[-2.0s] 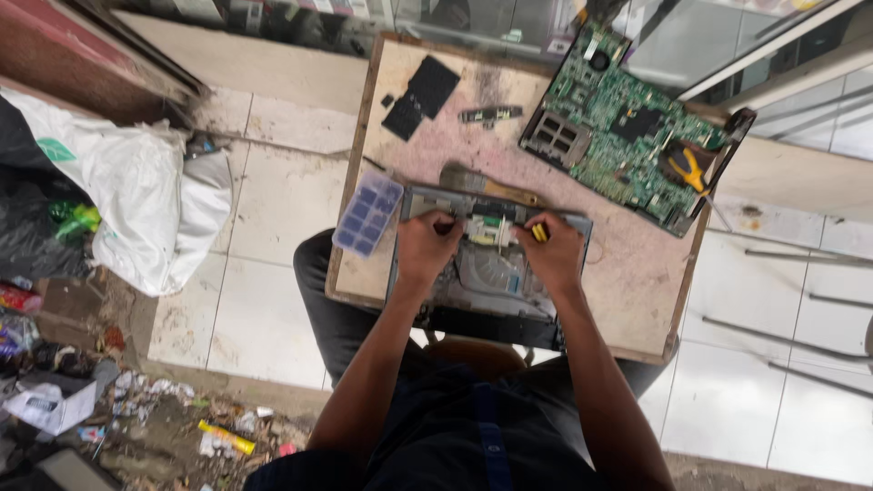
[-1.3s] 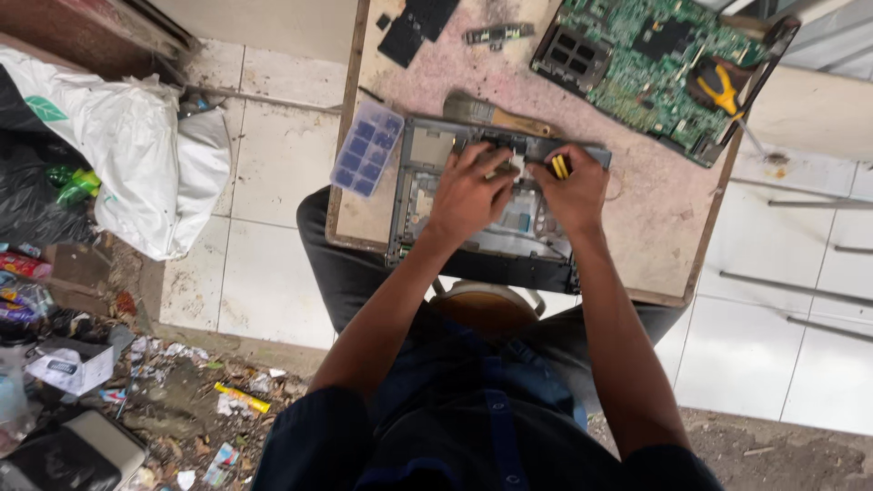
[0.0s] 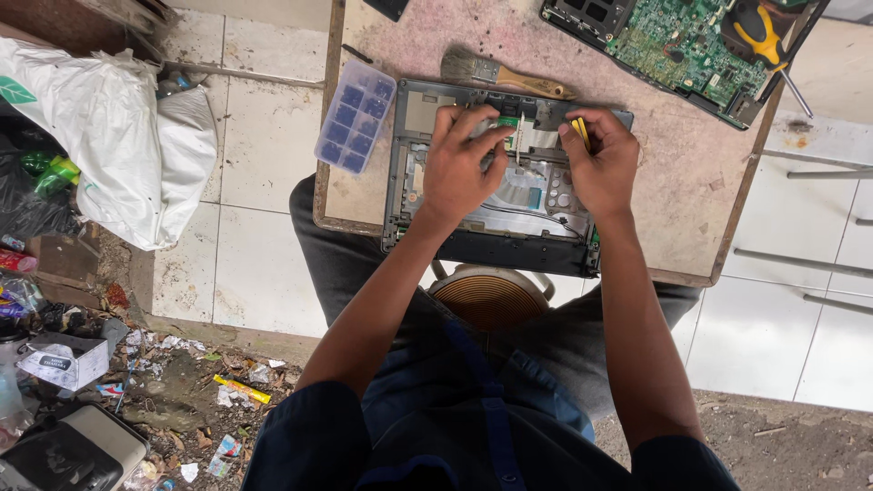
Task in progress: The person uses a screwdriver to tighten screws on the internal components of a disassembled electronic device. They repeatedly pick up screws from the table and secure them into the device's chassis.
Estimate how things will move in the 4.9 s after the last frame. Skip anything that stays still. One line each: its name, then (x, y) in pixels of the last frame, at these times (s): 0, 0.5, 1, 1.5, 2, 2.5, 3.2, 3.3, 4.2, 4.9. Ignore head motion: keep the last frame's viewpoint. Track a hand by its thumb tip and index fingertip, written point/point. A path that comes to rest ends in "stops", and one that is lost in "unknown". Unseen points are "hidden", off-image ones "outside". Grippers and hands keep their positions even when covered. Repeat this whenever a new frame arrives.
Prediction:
long screwdriver with yellow and black handle: (581, 134) (574, 137) (570, 136) (564, 141) (566, 141) (564, 140) (716, 176) (714, 210) (690, 275) (659, 253)
tiny screw: hidden hidden hidden hidden hidden hidden hidden hidden (509, 178) (492, 191)
left hand: (498, 141)/(512, 133) (512, 155)/(521, 147) (503, 142)/(517, 132) (492, 118)/(500, 110) (472, 19)/(477, 34) (450, 17)/(472, 17) (514, 146)/(505, 115) (515, 155)/(508, 121) (502, 186)/(502, 158) (484, 197)/(480, 165)
right hand: (573, 125)/(574, 119) (541, 137)/(561, 113) (527, 139)/(556, 121) (526, 137)/(554, 123) (525, 134)/(556, 127) (524, 133)/(555, 127) (717, 153)/(692, 160) (765, 201)/(729, 192) (750, 310)/(729, 279) (699, 260)/(679, 248)

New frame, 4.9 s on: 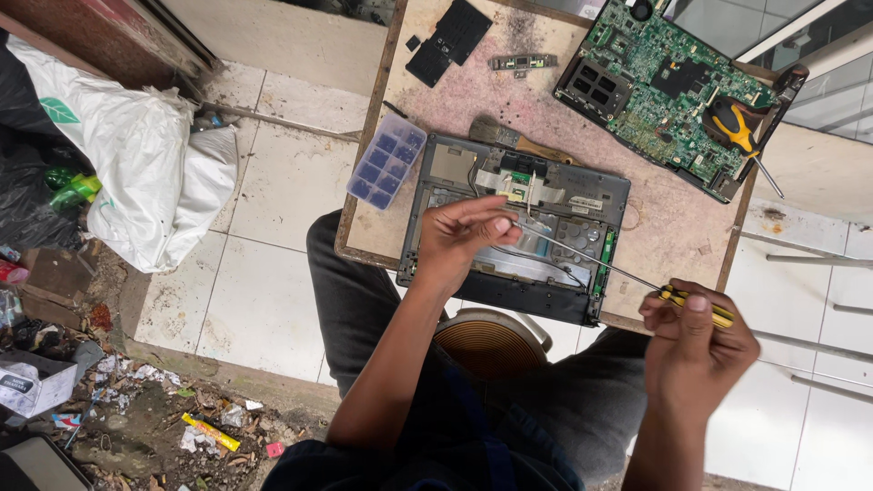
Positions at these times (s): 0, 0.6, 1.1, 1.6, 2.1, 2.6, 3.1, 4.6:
long screwdriver with yellow and black handle: (659, 291) (631, 297) (618, 294) (620, 291) (680, 258) (646, 196) (639, 186) (622, 139)
tiny screw: (513, 222) (511, 220) (506, 206) (506, 203) (561, 184) hidden hidden hidden
left hand: (506, 228)/(504, 200) (503, 225)/(506, 187) (514, 223)/(515, 184) (520, 225)/(517, 184) (524, 212)/(530, 194) (540, 220)/(539, 190) (541, 218)/(538, 188) (602, 160)/(598, 164)
right hand: (696, 296)/(676, 287) (662, 314)/(652, 302) (648, 312)/(638, 299) (653, 310)/(638, 297) (713, 266)/(699, 264) (663, 187)/(661, 191) (653, 176)/(656, 182) (598, 127)/(636, 169)

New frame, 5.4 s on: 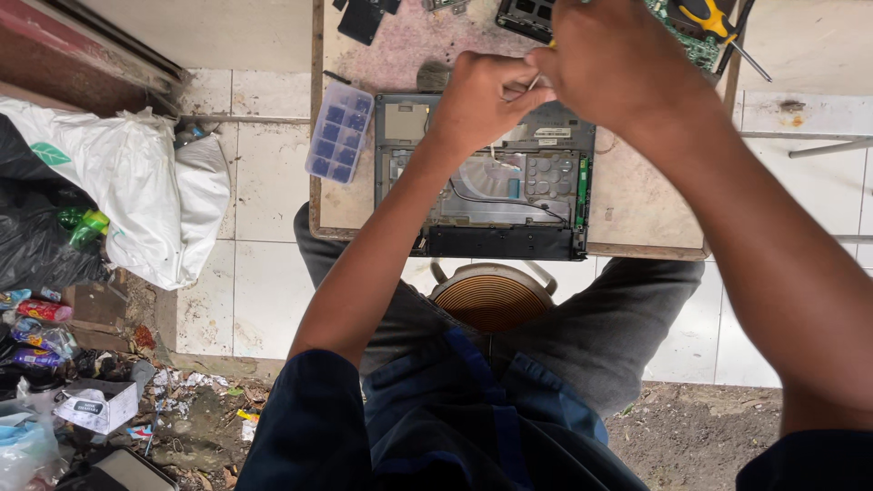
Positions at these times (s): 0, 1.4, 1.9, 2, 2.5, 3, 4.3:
long screwdriver with yellow and black handle: (542, 71) (523, 65) (520, 93) (525, 92) (525, 77) (526, 61) (627, 165)
left hand: (555, 94)/(532, 97) (531, 83)/(541, 90) (540, 84)/(539, 101) (530, 85)/(521, 110) (515, 85)/(496, 110) (533, 79)/(518, 104) (436, 61)/(447, 55)
right hand: (537, 61)/(574, 36) (545, 93)/(550, 54) (540, 63)/(559, 69) (538, 64)/(557, 51) (546, 83)/(535, 45) (532, 88)/(527, 39) (634, 168)/(638, 161)

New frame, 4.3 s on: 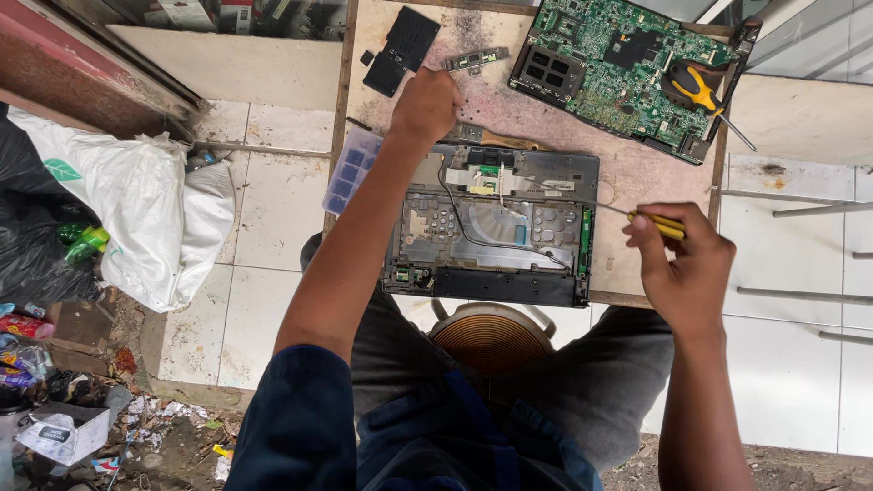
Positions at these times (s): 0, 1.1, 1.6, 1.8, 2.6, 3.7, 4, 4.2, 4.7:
long screwdriver with yellow and black handle: (633, 215) (637, 245) (662, 251) (661, 262) (652, 261) (615, 190) stops
tiny screw: hidden hidden (504, 176) (512, 193) (518, 209) hidden hidden hidden hidden
left hand: (453, 110)/(463, 105) (461, 90)/(455, 85) (496, 179)/(495, 147) (506, 201)/(510, 169) (515, 216)/(516, 186) (501, 193)/(508, 182) stops
right hand: (640, 219)/(644, 213) (646, 246)/(647, 241) (685, 257)/(683, 252) (682, 267)/(683, 263) (674, 257)/(671, 267) (624, 188)/(632, 188) stops

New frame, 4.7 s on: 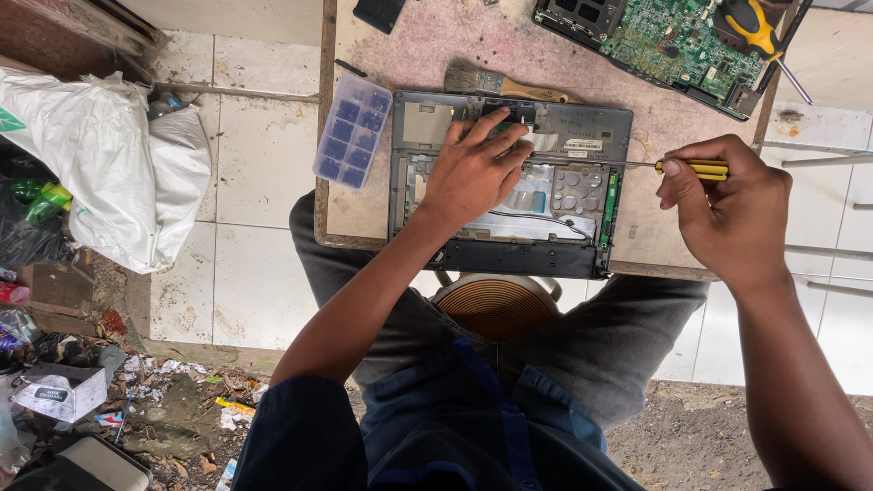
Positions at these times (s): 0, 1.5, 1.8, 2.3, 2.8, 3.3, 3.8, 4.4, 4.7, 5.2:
right hand: (671, 162)/(677, 165) (668, 161)/(679, 160) (670, 161)/(683, 161) (667, 160)/(682, 159) (666, 162)/(677, 162) (662, 164)/(674, 162) (682, 166)/(691, 164) (669, 166)/(680, 164) (669, 164)/(679, 171) (688, 157)/(697, 170)

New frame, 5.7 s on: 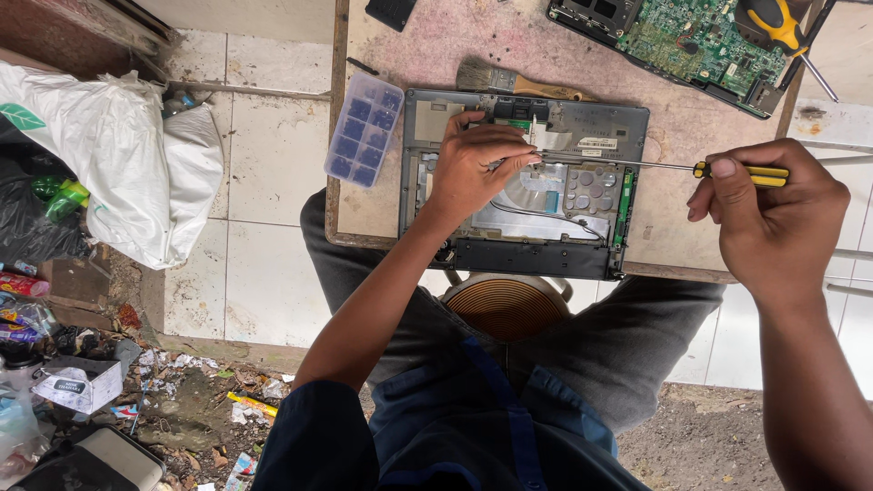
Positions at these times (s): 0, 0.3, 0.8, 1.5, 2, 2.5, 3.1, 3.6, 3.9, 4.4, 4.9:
long screwdriver with yellow and black handle: (696, 169) (692, 169) (683, 172) (693, 169) (706, 156) (685, 146) (674, 144) (673, 143) (675, 143) (679, 156) (664, 166)
right hand: (720, 156)/(728, 171) (717, 157)/(722, 172) (703, 169)/(707, 171) (697, 167)/(677, 160) (715, 141)/(690, 160) (676, 135)/(652, 168) (663, 133)/(647, 152) (661, 134)/(649, 147) (664, 134)/(646, 168) (673, 143)/(657, 187) (653, 157)/(640, 170)

